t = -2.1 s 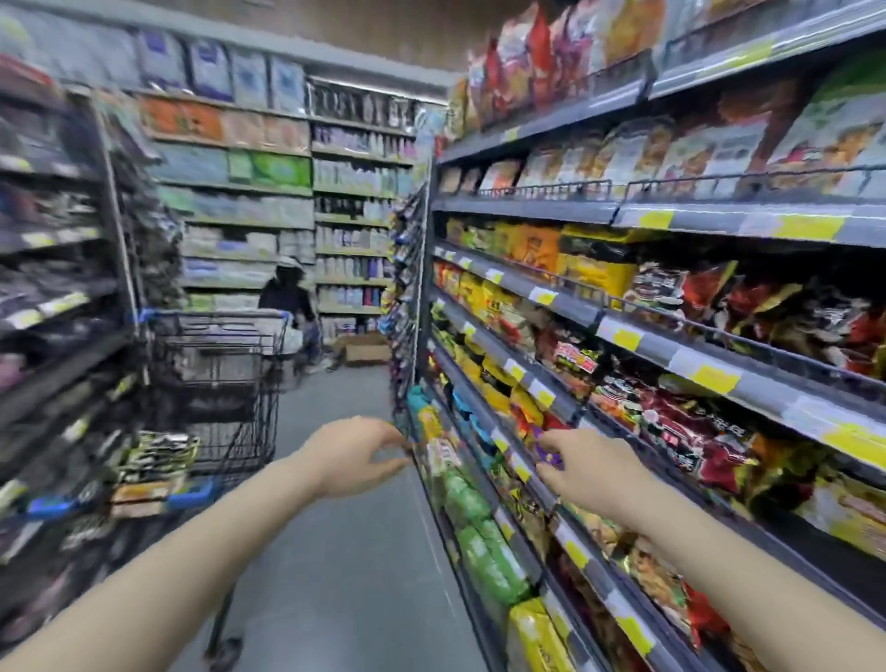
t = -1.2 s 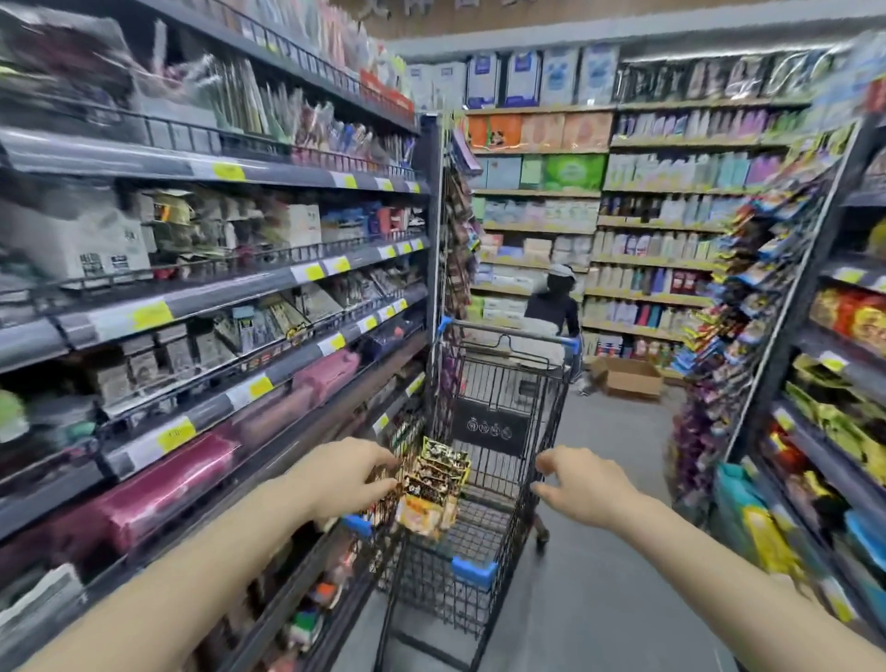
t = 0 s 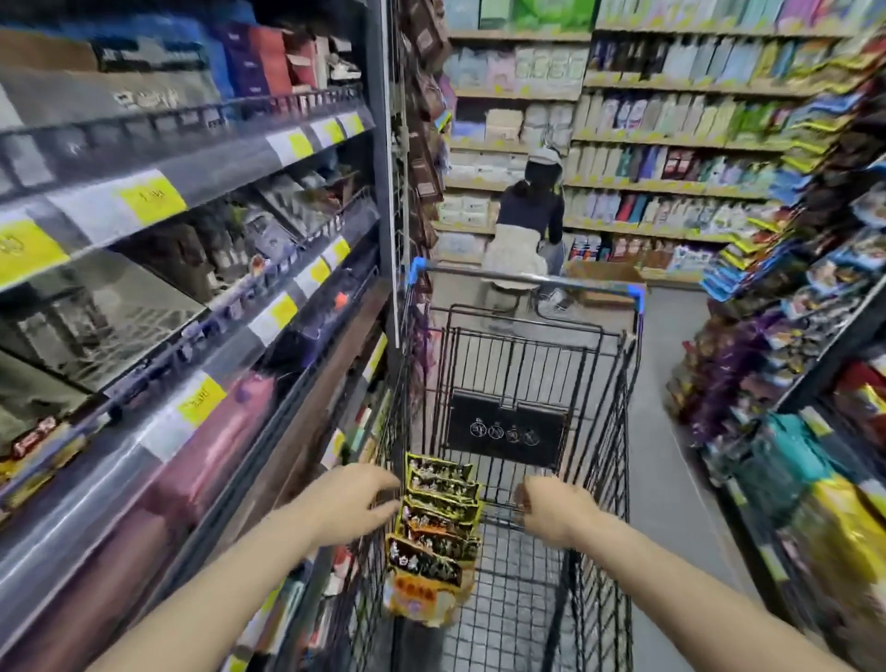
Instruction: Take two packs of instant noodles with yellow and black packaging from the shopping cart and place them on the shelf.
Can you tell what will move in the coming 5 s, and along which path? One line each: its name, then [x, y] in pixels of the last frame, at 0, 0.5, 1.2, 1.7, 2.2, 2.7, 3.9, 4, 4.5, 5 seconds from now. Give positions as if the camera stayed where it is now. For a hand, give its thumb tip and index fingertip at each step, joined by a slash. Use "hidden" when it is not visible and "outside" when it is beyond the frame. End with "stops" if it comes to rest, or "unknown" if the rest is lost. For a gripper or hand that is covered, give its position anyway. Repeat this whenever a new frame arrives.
orange and white noodle pack: [422, 582] [422, 582] [420, 592] [480, 550] [577, 507] [592, 488] [865, 406] outside hidden hidden
orange and white noodle pack: [438, 545] [438, 545] [438, 545] [438, 545] [440, 556] [442, 567] [575, 324] [631, 311] outside hidden
left hand: [407, 495]/[408, 470] [407, 528]/[410, 526] [407, 540]/[397, 547] [404, 555]/[404, 536] [430, 564]/[422, 541] [436, 568]/[403, 551] [556, 288]/[533, 315] [610, 272]/[580, 297] outside unknown
right hand: [513, 510]/[518, 501] [477, 592]/[495, 573] [422, 600]/[440, 593] [487, 552]/[494, 551] [583, 505]/[582, 506] [597, 494]/[594, 493] outside outside unknown

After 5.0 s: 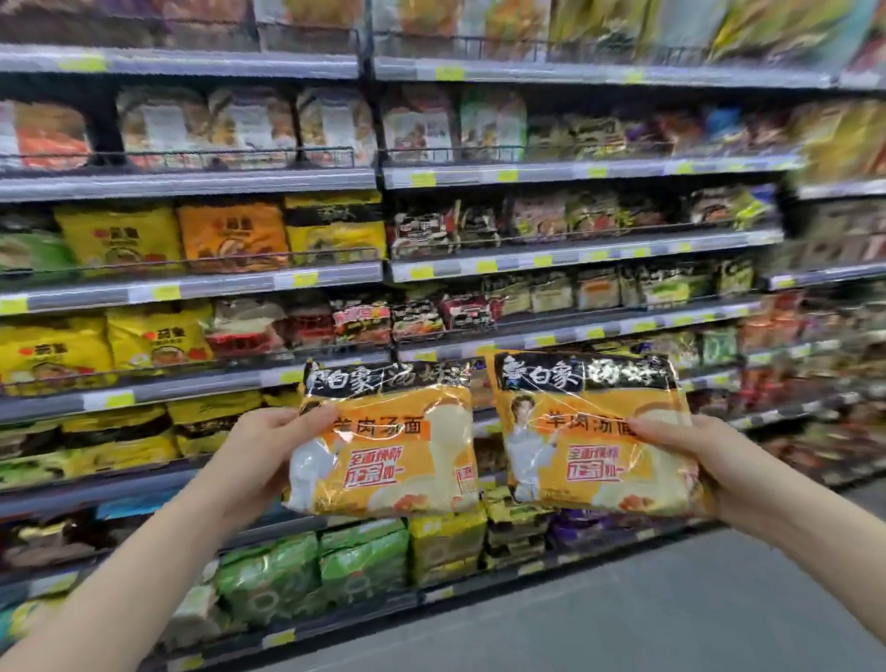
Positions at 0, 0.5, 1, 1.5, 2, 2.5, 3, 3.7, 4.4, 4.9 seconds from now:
orange and white noodle pack: [592, 432] [786, 368] [774, 333] [725, 286] [676, 304] [627, 284] [610, 290] [617, 289] [621, 298] hidden
orange and white noodle pack: [385, 438] [620, 369] [658, 322] [626, 286] [601, 300] [578, 305] [585, 296] [590, 291] [614, 281] [614, 295]
left hand: [348, 422]/[346, 434] [611, 345]/[568, 374] [633, 303]/[634, 324] [612, 268]/[588, 297] [589, 286]/[569, 301] [573, 295]/[549, 304] [581, 292]/[564, 300] [590, 285]/[567, 293] [606, 313]/[592, 301] [595, 321]/[588, 307]
right hand: [632, 448]/[601, 440] [824, 368]/[785, 377] [802, 329]/[777, 337] [743, 282]/[730, 290] [689, 302]/[680, 309] [633, 282]/[631, 284] [616, 291]/[619, 286] [614, 273]/[624, 286] [626, 277]/[626, 273] [627, 292]/[630, 281]

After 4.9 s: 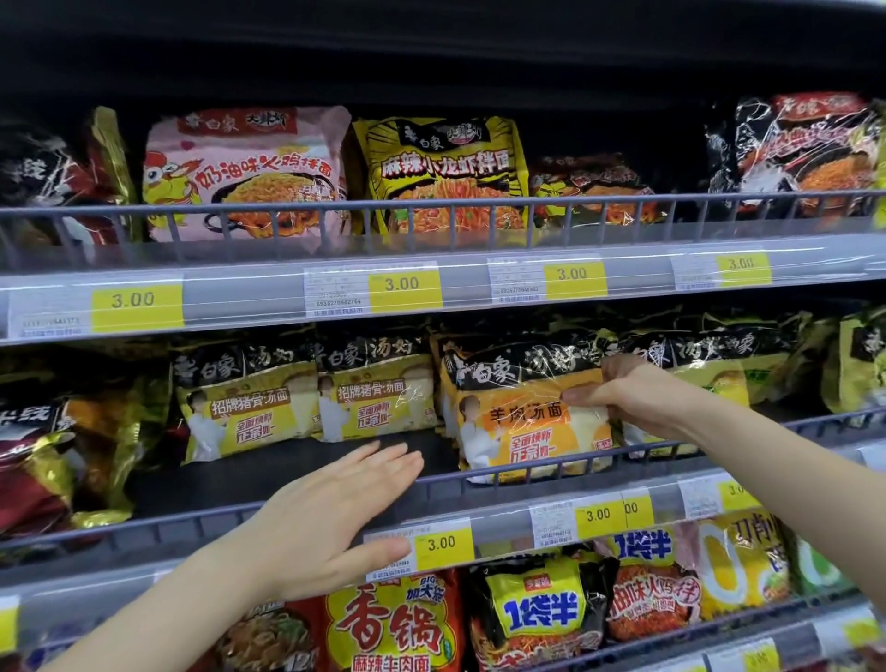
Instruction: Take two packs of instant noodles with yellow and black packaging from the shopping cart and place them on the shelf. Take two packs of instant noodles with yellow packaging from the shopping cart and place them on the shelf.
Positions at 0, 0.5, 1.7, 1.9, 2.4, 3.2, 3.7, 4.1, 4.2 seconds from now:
orange and white noodle pack: [530, 409] [530, 409] [527, 382] hidden hidden hidden hidden hidden hidden
left hand: [414, 528]/[423, 458] [415, 534]/[422, 462] outside/[4, 484] unknown
right hand: [555, 406]/[582, 366] [559, 398]/[601, 397] [185, 473]/[195, 459] outside unknown

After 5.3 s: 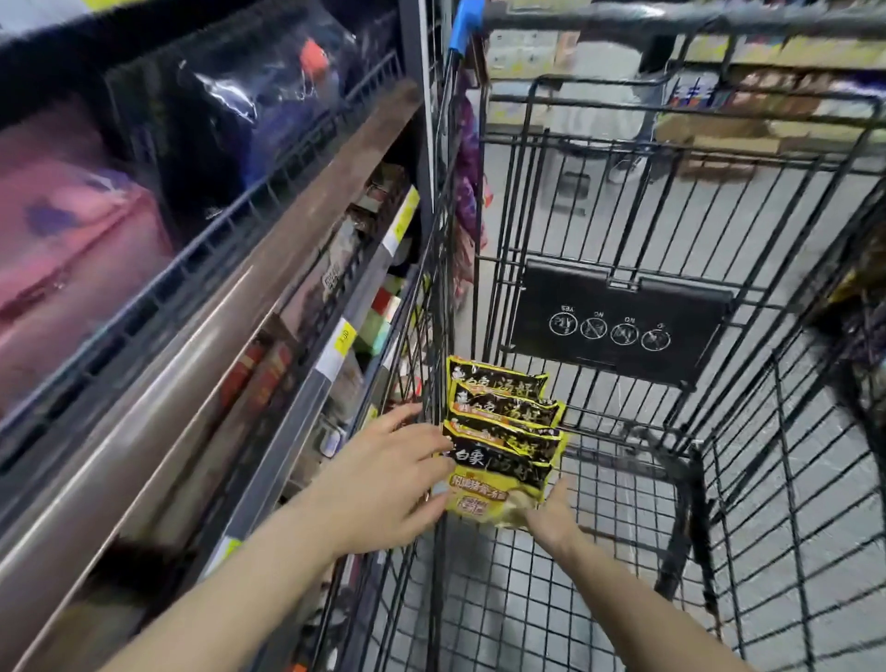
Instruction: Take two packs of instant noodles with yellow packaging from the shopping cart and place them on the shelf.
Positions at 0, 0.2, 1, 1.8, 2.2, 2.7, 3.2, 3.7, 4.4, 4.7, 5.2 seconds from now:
yellow and black noodle pack: [493, 481] [494, 477] [580, 470] [718, 443] [714, 439] [716, 442] [727, 434] outside hidden hidden hidden
yellow and black noodle pack: [505, 435] [505, 435] [505, 435] [512, 453] [522, 458] [536, 460] [553, 472] [722, 272] hidden hidden hidden
left hand: [447, 496]/[442, 478] [453, 490]/[443, 477] [466, 477]/[454, 459] [480, 447]/[440, 419] [490, 464]/[451, 436] [498, 473]/[464, 423] [513, 472]/[497, 433] [578, 267]/[526, 220] unknown
right hand: [519, 518]/[561, 478] [507, 520]/[525, 484] [608, 464]/[613, 459] [766, 439]/[759, 438] [761, 434]/[752, 430] [760, 437]/[752, 435] [780, 428]/[771, 423] outside unknown

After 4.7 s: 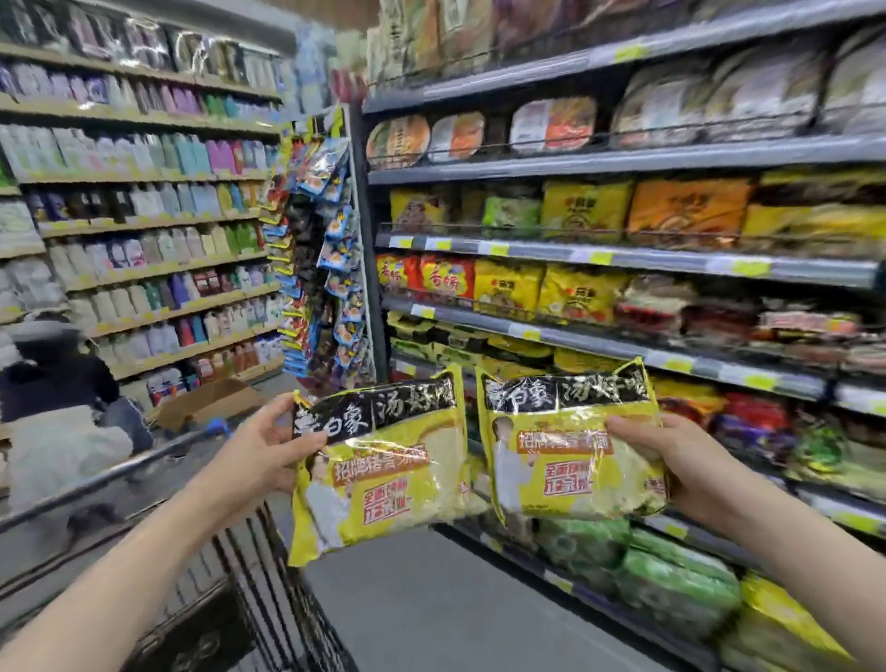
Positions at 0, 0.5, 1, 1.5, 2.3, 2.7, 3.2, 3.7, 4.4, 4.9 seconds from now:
yellow and black noodle pack: [570, 439] outside outside outside outside outside outside outside hidden hidden
yellow and black noodle pack: [383, 463] [861, 477] outside outside outside outside outside outside outside outside
left hand: [326, 458]/[323, 401] [841, 428]/[757, 375] outside outside outside outside outside outside outside outside
right hand: [600, 421]/[589, 429] outside unknown

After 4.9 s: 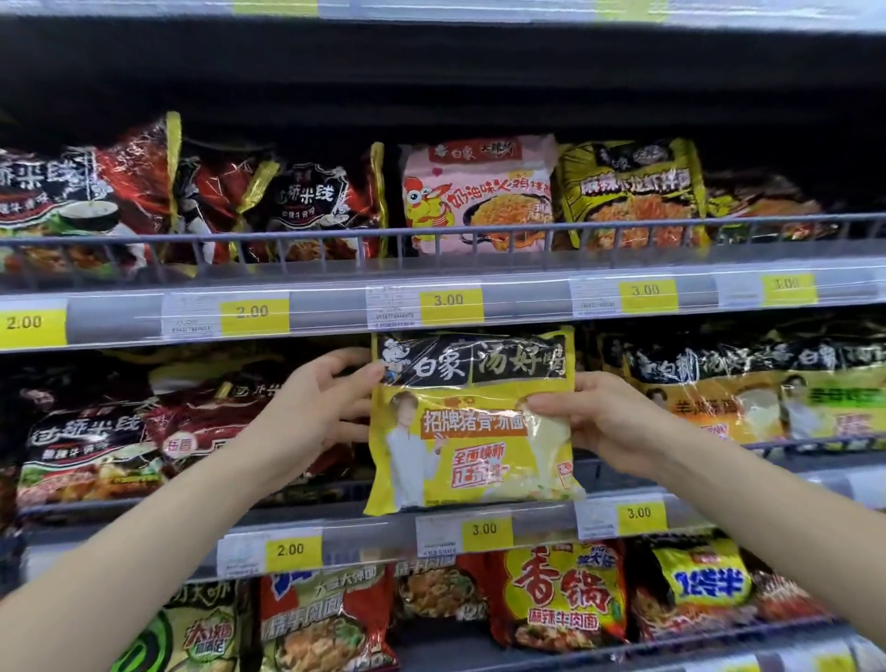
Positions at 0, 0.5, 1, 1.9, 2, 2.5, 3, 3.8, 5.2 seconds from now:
yellow and black noodle pack: [473, 418] [566, 384] [550, 388] [533, 387] [542, 387] [542, 387] [542, 387] hidden hidden
left hand: [401, 376]/[395, 354] [443, 516]/[460, 440] [447, 526]/[465, 448] [447, 539]/[458, 448] [449, 543]/[457, 447] [473, 533]/[465, 439] [361, 562]/[362, 419] unknown
right hand: [523, 406]/[525, 407] [600, 376]/[605, 372] [578, 380]/[589, 379] [546, 397]/[541, 353] [541, 409]/[538, 366] [593, 467]/[575, 395] [589, 473]/[550, 388] unknown

